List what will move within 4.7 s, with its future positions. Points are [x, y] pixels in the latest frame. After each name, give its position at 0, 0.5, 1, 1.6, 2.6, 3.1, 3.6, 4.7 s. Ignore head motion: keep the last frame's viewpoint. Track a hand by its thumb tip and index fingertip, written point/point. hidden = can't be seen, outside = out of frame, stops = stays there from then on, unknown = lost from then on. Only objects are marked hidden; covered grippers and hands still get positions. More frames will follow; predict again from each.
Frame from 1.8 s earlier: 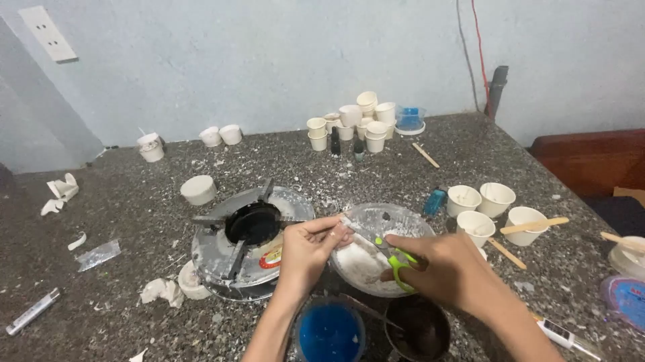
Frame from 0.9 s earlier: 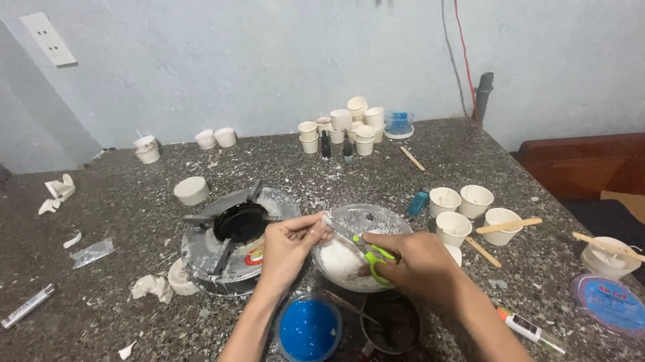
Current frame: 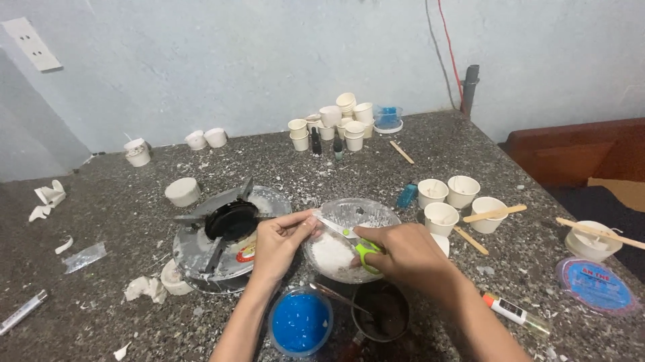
right hand: [369, 254]/[353, 230] [366, 254]/[351, 229] [369, 251]/[354, 225] [366, 254]/[351, 230] [372, 255]/[351, 230] [372, 256]/[356, 232] [356, 257]/[356, 226] [372, 254]/[353, 225]

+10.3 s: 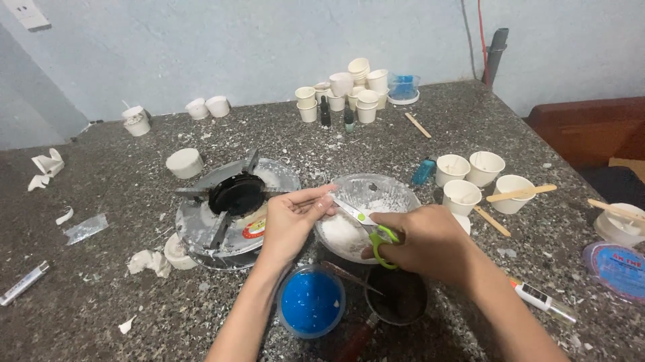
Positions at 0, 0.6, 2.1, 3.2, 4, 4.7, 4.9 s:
right hand: [387, 241]/[366, 213] [389, 240]/[371, 214] [395, 245]/[372, 219] [391, 243]/[381, 222] [387, 242]/[380, 214] [396, 241]/[377, 215] [398, 236]/[381, 211]

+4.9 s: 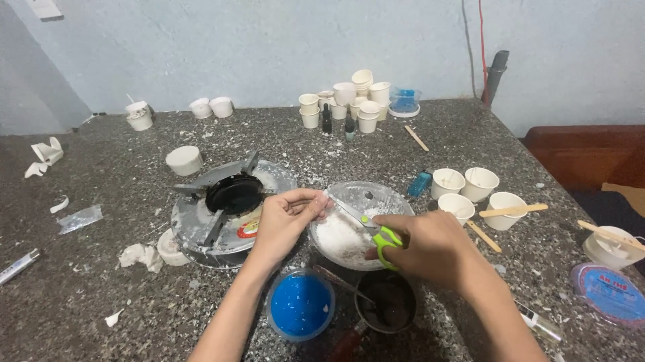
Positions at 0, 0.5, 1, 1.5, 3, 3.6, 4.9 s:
green-handled scissors: [368, 223] [365, 224] [367, 224] [368, 222] [365, 225] [361, 221] [368, 208]
small white wax piece: [326, 195] [330, 201] [332, 203] [337, 203] [330, 200] [329, 195] [328, 190]
left hand: [326, 196]/[328, 195] [334, 204]/[334, 202] [339, 210]/[336, 207] [339, 208]/[338, 203] [330, 203]/[334, 197] [330, 200]/[330, 193] [327, 198]/[327, 188]
right hand: [391, 245]/[376, 219] [387, 251]/[369, 221] [391, 249]/[374, 222] [390, 245]/[371, 219] [381, 253]/[370, 222] [381, 247]/[368, 215] [363, 239]/[376, 203]

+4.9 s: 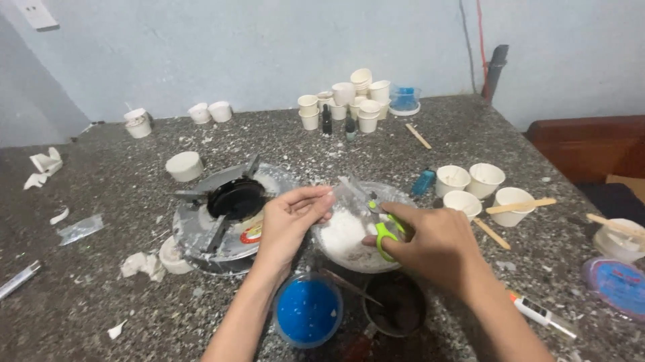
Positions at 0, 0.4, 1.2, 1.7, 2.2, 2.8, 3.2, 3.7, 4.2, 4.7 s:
green-handled scissors: [374, 209] [364, 219] [363, 220] [361, 220] [361, 219] [361, 221] [361, 222] [371, 215] [361, 221] [361, 223]
right hand: [370, 241]/[381, 204] [358, 253]/[369, 210] [369, 243]/[372, 219] [371, 247]/[371, 222] [367, 248]/[371, 222] [364, 253]/[378, 233] [367, 256]/[369, 229] [369, 245]/[380, 215] [363, 255]/[364, 222] [378, 254]/[371, 220]

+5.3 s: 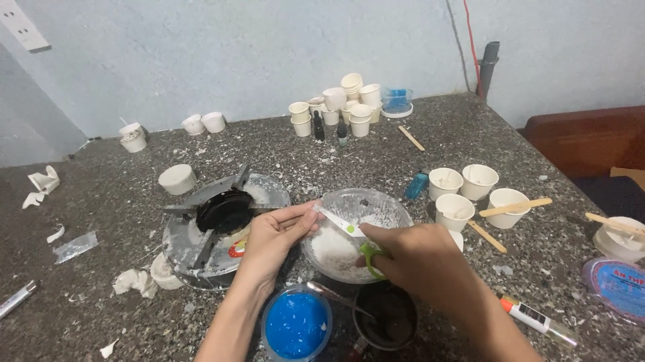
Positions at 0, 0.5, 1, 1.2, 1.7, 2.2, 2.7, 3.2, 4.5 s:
green-handled scissors: [353, 231] [353, 232] [354, 232] [369, 208] [381, 197] [374, 210] [412, 170] [393, 182] [378, 191]
round plastic tub of blue gel: [296, 324] [296, 324] [296, 324] [296, 324] [296, 324] [296, 324] [296, 324] [296, 324] [228, 345]
left hand: [316, 216]/[317, 201] [318, 216]/[319, 197] [319, 217]/[319, 200] [314, 207]/[309, 196] [314, 208]/[315, 202] [323, 215]/[322, 199] [319, 214]/[325, 233] [294, 216]/[309, 205] outside/[166, 314]
right hand: [375, 252]/[362, 236] [365, 262]/[362, 231] [367, 251]/[371, 249] [384, 229]/[371, 206] [410, 212]/[388, 187] [394, 234]/[372, 195] [403, 198]/[429, 151] [403, 212]/[405, 173] [394, 221]/[394, 175]

